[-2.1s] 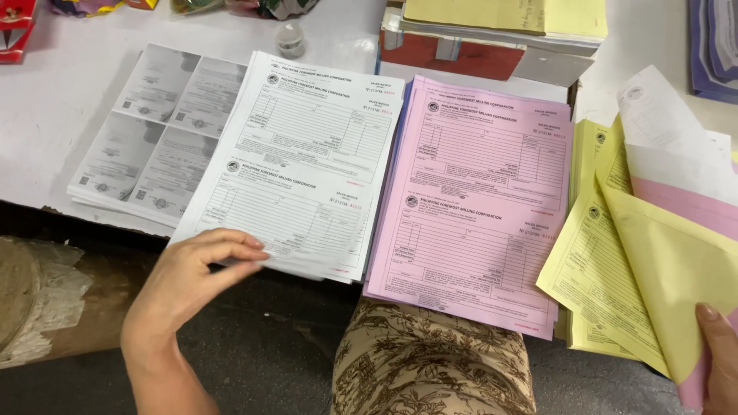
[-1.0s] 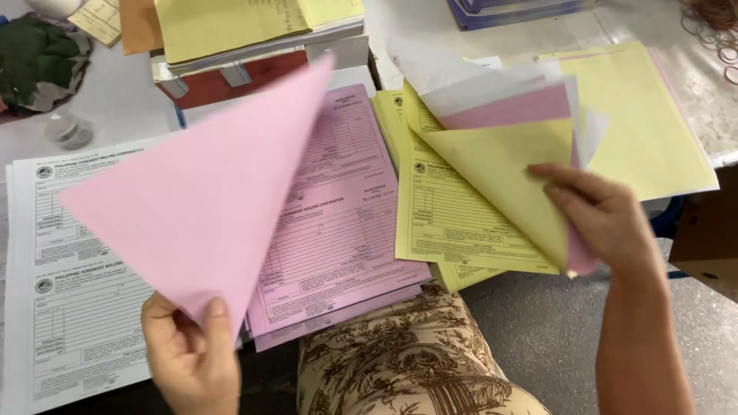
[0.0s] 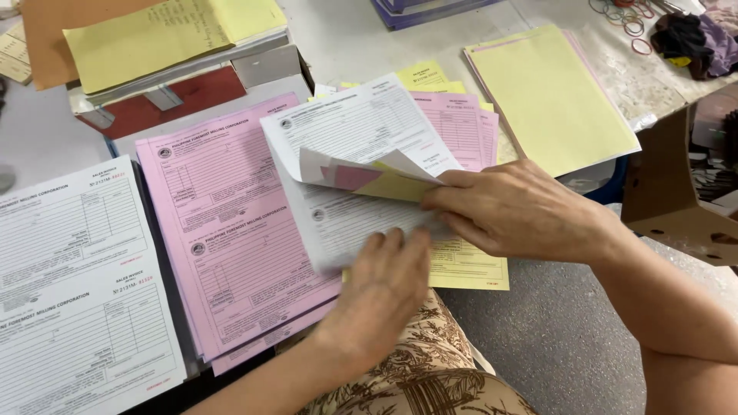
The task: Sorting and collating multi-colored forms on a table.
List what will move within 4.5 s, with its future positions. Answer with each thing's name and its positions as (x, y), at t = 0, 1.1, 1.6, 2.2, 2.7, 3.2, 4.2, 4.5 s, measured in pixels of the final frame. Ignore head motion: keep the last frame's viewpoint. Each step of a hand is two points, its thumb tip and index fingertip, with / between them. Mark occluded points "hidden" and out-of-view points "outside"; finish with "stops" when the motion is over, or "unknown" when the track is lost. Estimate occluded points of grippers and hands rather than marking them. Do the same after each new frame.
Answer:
bundle of collated white, pink and yellow forms: (375, 173) (475, 130) (479, 138) (461, 144) (474, 100) (485, 57) (386, 2) (359, 155)
white invoice form: (75, 294) (55, 304) (94, 292) (200, 247) (187, 233) (198, 231) (338, 192) (344, 254)
pink invoice form: (231, 231) (231, 231) (231, 231) (231, 231) (291, 202) (285, 193) (405, 139) hidden
left hand: (385, 281)/(400, 258) outside/(86, 411) outside (293, 345)/(293, 318) (245, 329)/(236, 327) (275, 326)/(260, 316) (393, 279)/(410, 252) (411, 248)/(421, 250)
right hand: (447, 220)/(432, 203) (517, 184)/(513, 170) (514, 185)/(512, 176) (491, 178)/(492, 162) (515, 99)/(527, 34) (475, 16)/(459, 19) (433, 37)/(440, 34) (438, 197)/(425, 195)

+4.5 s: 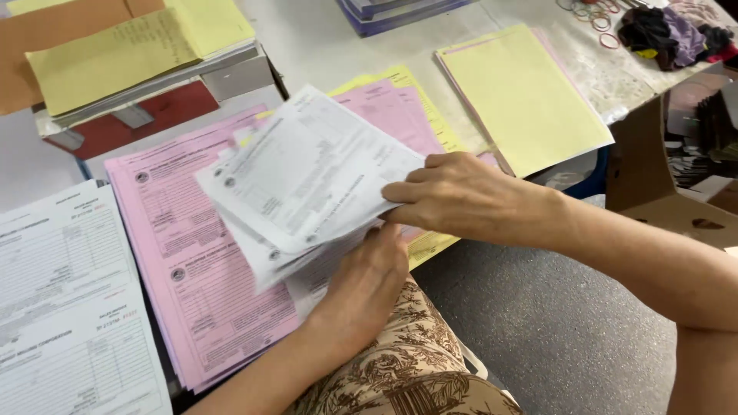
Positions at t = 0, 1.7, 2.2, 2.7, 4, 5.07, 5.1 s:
bundle of collated white, pink and yellow forms: (329, 167) hidden (383, 83) (218, 24) hidden (336, 76) (340, 76)
white invoice form: (69, 311) outside (179, 253) (285, 219) hidden hidden hidden
pink invoice form: (196, 259) (196, 259) (267, 221) (355, 151) hidden hidden hidden
white invoice form: hidden outside outside outside outside (101, 277) (132, 283)
left hand: (389, 257)/(400, 257) (56, 414)/(53, 374) (256, 337)/(252, 331) (361, 292)/(383, 259) outside/(52, 389) (224, 353)/(248, 318) (227, 360)/(251, 323)

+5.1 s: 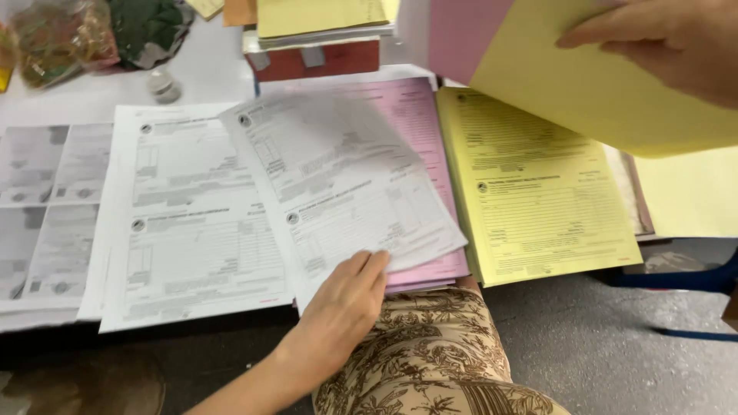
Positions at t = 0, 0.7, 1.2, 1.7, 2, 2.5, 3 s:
bundle of collated white, pink and yellow forms: (565, 69) (539, 76) (500, 124) (478, 141) (489, 60) (476, 139) (439, 202)
white invoice form: (340, 190) (362, 134) (494, 250) hidden hidden hidden hidden
pink invoice form: (415, 133) (380, 190) hidden hidden hidden hidden hidden
left hand: (347, 292)/(376, 268) (343, 253)/(328, 247) (499, 283)/(526, 263) (549, 244)/(519, 237) (563, 124)/(544, 120) (225, 95)/(268, 107) (377, 189)/(376, 151)
right hand: (592, 51)/(564, 46) (574, 52)/(544, 49) (556, 219)/(565, 210) (557, 186)/(544, 173) (577, 153)/(563, 117) (595, 86)/outside (512, 160)/(516, 127)

